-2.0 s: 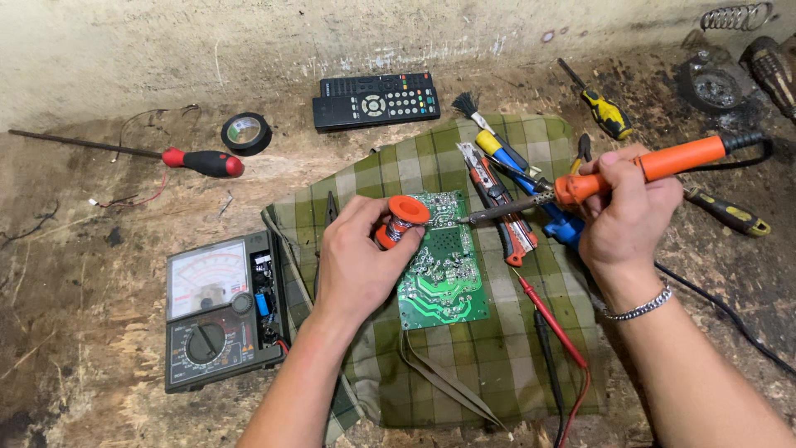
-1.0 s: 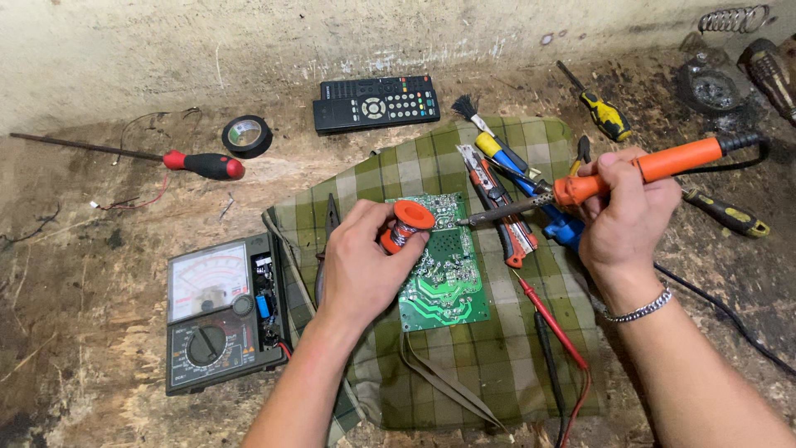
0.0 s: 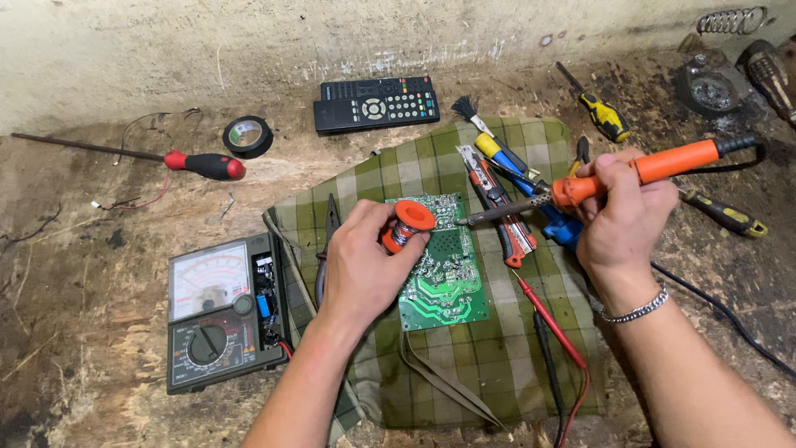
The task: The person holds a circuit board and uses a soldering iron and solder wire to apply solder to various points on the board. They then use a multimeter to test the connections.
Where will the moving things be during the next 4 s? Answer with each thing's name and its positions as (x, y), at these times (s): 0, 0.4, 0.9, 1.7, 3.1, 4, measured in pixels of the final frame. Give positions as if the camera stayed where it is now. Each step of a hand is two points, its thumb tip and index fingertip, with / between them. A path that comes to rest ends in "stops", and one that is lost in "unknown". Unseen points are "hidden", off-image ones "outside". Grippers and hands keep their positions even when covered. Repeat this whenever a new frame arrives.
orange spool of solder wire: (408, 228) (408, 227) (408, 226) (409, 229) (417, 230) (426, 232)

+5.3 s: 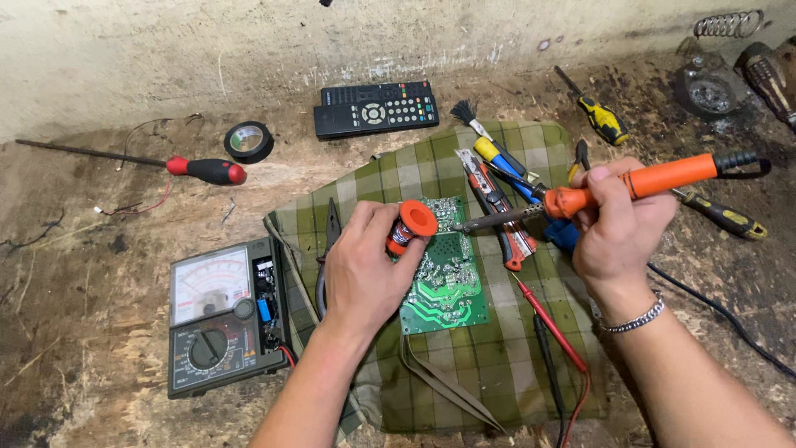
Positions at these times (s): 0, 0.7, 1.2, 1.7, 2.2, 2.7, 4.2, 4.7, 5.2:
orange soldering iron: (590, 195) (586, 197) (588, 199) (512, 213) (504, 229) (609, 181) (584, 193) stops
orange spool of solder wire: (410, 228) (411, 229) (412, 229) (422, 234) (412, 238) (380, 211) (388, 222) (392, 225) (400, 227)
left hand: (420, 236)/(403, 213) (419, 236)/(405, 215) (420, 236)/(405, 214) (446, 255)/(427, 219) (452, 262)/(432, 220) (400, 222)/(371, 202) (403, 235)/(384, 211) (407, 236)/(388, 211) (414, 239)/(395, 214)
right hand: (598, 170)/(590, 189) (591, 176)/(585, 188) (595, 176)/(585, 190) (494, 241)/(499, 211) (483, 244)/(482, 229) (615, 163)/(612, 172) (582, 167)/(579, 190) (579, 168)/(586, 197) (580, 168)/(584, 200)

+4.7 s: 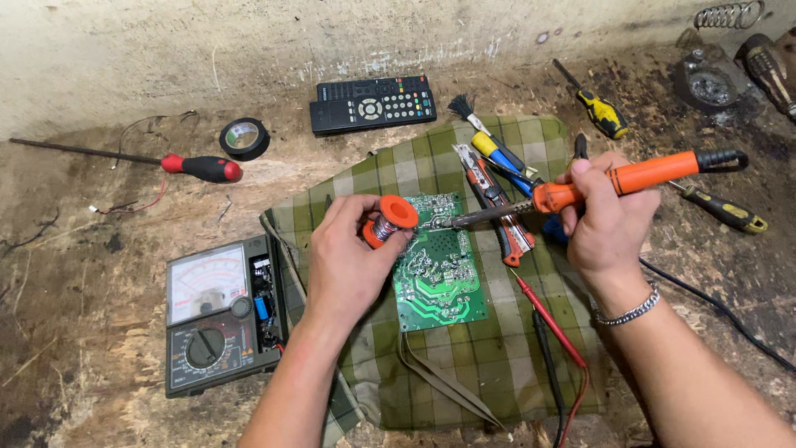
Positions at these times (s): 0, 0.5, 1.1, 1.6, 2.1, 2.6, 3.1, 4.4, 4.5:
orange spool of solder wire: (389, 221) (397, 224) (403, 225) (399, 220) (400, 220) (411, 226) (417, 226) (424, 227) (425, 228)
left hand: (404, 233)/(385, 208) (411, 235)/(392, 210) (416, 236)/(396, 208) (411, 232)/(391, 205) (412, 232)/(390, 206) (420, 236)/(404, 207) (422, 237)/(408, 209) (426, 240)/(411, 211) (429, 241)/(414, 213)

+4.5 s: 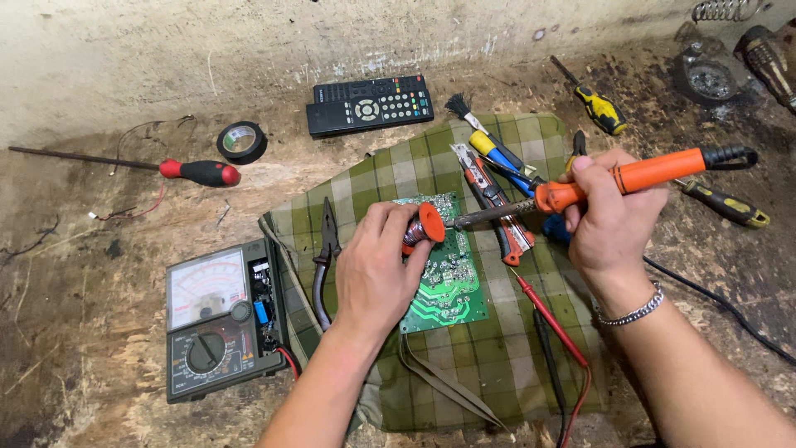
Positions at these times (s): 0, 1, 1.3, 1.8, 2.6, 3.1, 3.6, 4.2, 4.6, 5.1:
orange soldering iron: (585, 188) (505, 197) (481, 221) (545, 193) (581, 183) (573, 189) (571, 189) (579, 183) (571, 189) (571, 189)
orange spool of solder wire: (423, 228) (423, 225) (417, 224) (370, 208) (367, 220) (371, 223) stops
left hand: (427, 241)/(412, 213) (445, 244)/(414, 210) (445, 242)/(413, 208) (404, 218)/(380, 198) (378, 240)/(376, 219) (381, 241)/(378, 218) stops
right hand: (580, 160)/(583, 188) (475, 225)/(480, 199) (460, 243)/(460, 222) (519, 203)/(525, 183) (571, 166)/(575, 179) (561, 171)/(563, 184) (559, 170)/(563, 186) (569, 166)/(568, 177) (560, 170)/(562, 184) (560, 170)/(563, 186)

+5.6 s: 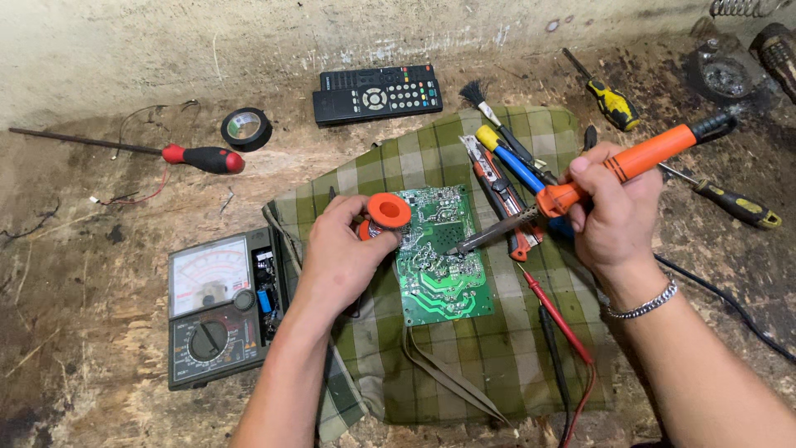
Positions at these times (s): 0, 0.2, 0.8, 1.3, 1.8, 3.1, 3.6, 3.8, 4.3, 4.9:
orange soldering iron: (587, 184) (584, 186) (583, 185) (583, 185) (583, 186) (603, 177) (598, 179) stops
orange spool of solder wire: (383, 218) (385, 217) (388, 220) (387, 220) (394, 221) (417, 229) stops
left hand: (392, 237)/(390, 217) (395, 238)/(392, 216) (399, 242)/(390, 213) (398, 241)/(390, 212) (405, 243)/(398, 214) (425, 245)/(421, 215) stops
right hand: (577, 164)/(577, 177) (574, 165)/(576, 182) (569, 165)/(577, 184) (571, 166)/(578, 184) (570, 164)/(579, 185) (594, 158)/(602, 173) (588, 159)/(596, 178) (587, 159)/(595, 180) stops

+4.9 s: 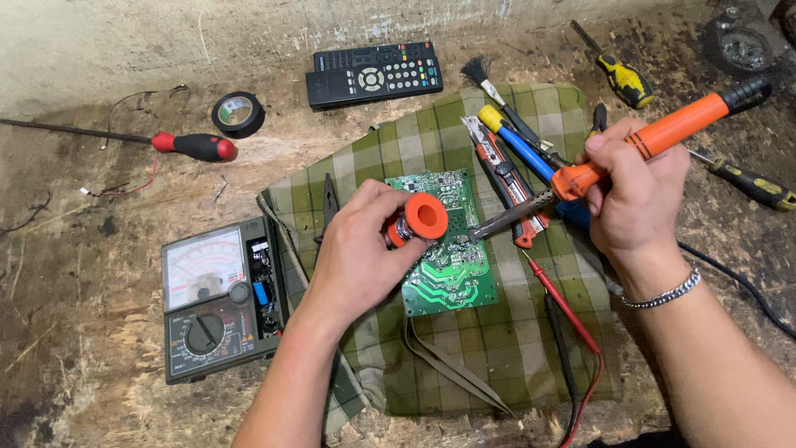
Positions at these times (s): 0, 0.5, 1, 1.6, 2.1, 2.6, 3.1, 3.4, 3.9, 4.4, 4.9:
orange soldering iron: (606, 162) (604, 161) (603, 161) (603, 162) (603, 161) (605, 162) (606, 161) (609, 160) (605, 162) (610, 161) (638, 154)
orange spool of solder wire: (417, 221) (417, 221) (419, 220) (422, 220) (430, 223) (429, 220) (409, 205) (408, 205) (410, 206) (412, 207) (403, 202)
left hand: (422, 239)/(422, 208) (421, 237)/(422, 210) (427, 238)/(422, 211) (429, 237)/(424, 209) (436, 240)/(430, 209) (435, 236)/(427, 206) (424, 218)/(404, 193) stops
right hand: (591, 142)/(600, 159) (592, 141)/(600, 158) (592, 141)/(599, 159) (590, 142)/(599, 161) (590, 142)/(597, 160) (591, 143)/(600, 162) (592, 142)/(603, 163) (594, 142)/(603, 161) (589, 141)/(597, 162) (594, 143)/(604, 161) (646, 125)/(644, 143)

